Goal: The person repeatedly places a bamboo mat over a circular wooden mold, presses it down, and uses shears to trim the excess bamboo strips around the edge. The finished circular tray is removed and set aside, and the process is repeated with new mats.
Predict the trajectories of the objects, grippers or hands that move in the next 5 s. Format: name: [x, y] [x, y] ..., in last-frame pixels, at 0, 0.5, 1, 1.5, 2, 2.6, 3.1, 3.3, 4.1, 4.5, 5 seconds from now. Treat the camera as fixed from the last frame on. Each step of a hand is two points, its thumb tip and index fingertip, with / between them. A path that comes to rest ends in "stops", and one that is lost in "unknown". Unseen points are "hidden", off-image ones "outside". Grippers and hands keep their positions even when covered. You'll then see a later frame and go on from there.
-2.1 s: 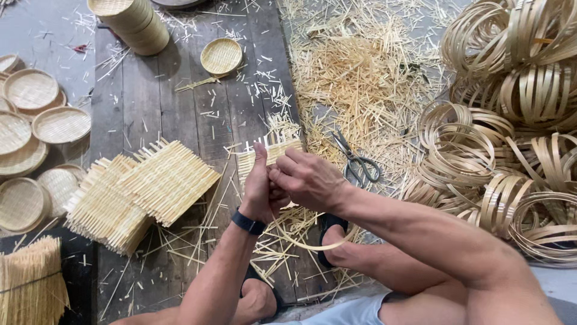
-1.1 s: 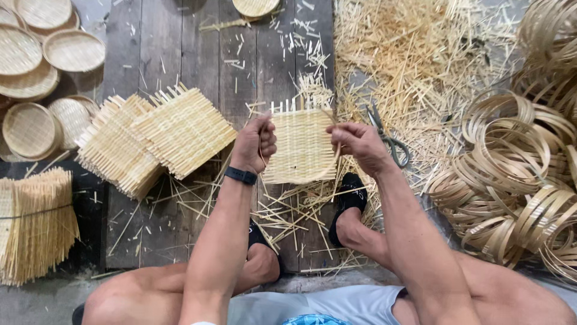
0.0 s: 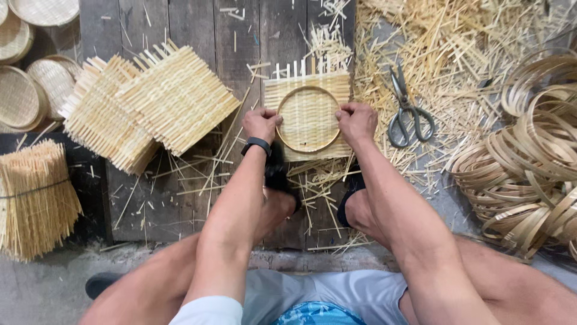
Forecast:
thin bamboo hoop: [308, 119] [312, 119] [317, 117] [317, 120] [312, 126] [308, 136] [305, 134] [314, 132] [317, 130] [322, 130] [321, 134]
woven bamboo mat: [307, 116] [307, 116] [311, 101] [310, 97] [310, 108] [320, 133] [318, 116] [327, 116] [322, 117] [326, 118] [328, 122]
round wooden mold with block handle: hidden hidden hidden hidden hidden [308, 134] [307, 133] [316, 132] [317, 130] [322, 130] [322, 134]
metal shears: [407, 108] [407, 108] [407, 108] [407, 108] [407, 108] [404, 109] [403, 121] [404, 129] [362, 143] [362, 136] [369, 133]
left hand: [280, 115]/[275, 110] [284, 117]/[278, 114] [301, 91]/[296, 81] [307, 89]/[308, 91] [308, 92]/[306, 91] [298, 171]/[305, 162] [324, 146]/[296, 110] [326, 150]/[318, 104] [335, 145]/[312, 111] [335, 151]/[326, 112] [325, 154]/[334, 117]
right hand: [339, 112]/[340, 108] [339, 108]/[341, 103] [301, 155]/[300, 109] [302, 143]/[294, 122] [321, 86]/[323, 99] [399, 133]/[402, 130] [394, 147]/[400, 139] [386, 144]/[390, 150] [363, 157]/[386, 146] [379, 149]/[391, 140] [371, 141]/[389, 143]

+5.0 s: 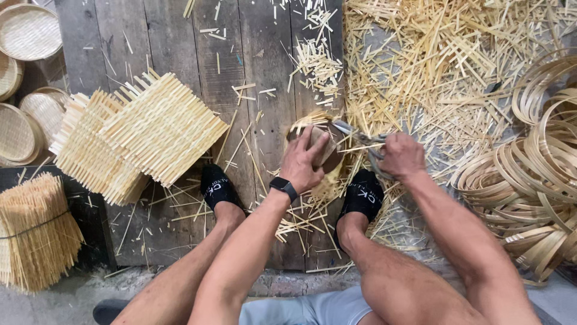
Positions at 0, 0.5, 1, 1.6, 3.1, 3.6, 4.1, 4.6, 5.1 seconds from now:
thin bamboo hoop: [316, 149] [319, 146] [318, 145] [317, 147] [313, 147] [310, 147] [315, 153] [314, 158] [316, 161]
round wooden mold with block handle: [316, 148] [319, 146] [318, 147] [317, 147] [313, 147] [310, 148] [316, 154] [314, 161] [317, 164]
metal shears: [368, 142] [371, 141] [361, 142] [369, 140] [362, 138] [358, 140] [363, 143] [414, 121] [414, 121]
left hand: [322, 168]/[328, 131] [335, 163]/[313, 131] [334, 164]/[318, 130] [329, 172]/[324, 132] [333, 161]/[318, 126] [319, 175]/[328, 141] [313, 179]/[336, 160] [304, 133]/[299, 132] [311, 140]/[308, 132]
right hand: [371, 149]/[390, 150] [377, 148]/[393, 145] [366, 154]/[385, 142] [374, 149]/[394, 150] [369, 145]/[387, 135] [372, 144]/[382, 143] [371, 150]/[384, 155] [350, 163]/[361, 144] [368, 145]/[372, 138]

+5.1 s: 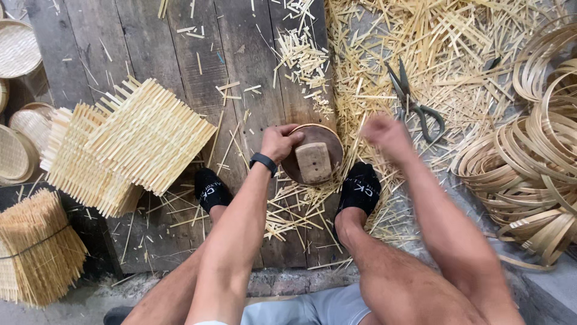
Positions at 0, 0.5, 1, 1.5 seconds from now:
thin bamboo hoop: [311, 154] [316, 158] [310, 148] [310, 142]
round wooden mold with block handle: [312, 157] [317, 157] [310, 147] [322, 151]
left hand: [304, 133]/[301, 125] [304, 131]/[298, 127] [287, 152]/[292, 153] [295, 142]/[296, 133]
right hand: [362, 133]/[366, 125] [343, 145]/[340, 149] [334, 156]/[333, 158] [325, 156]/[333, 144]

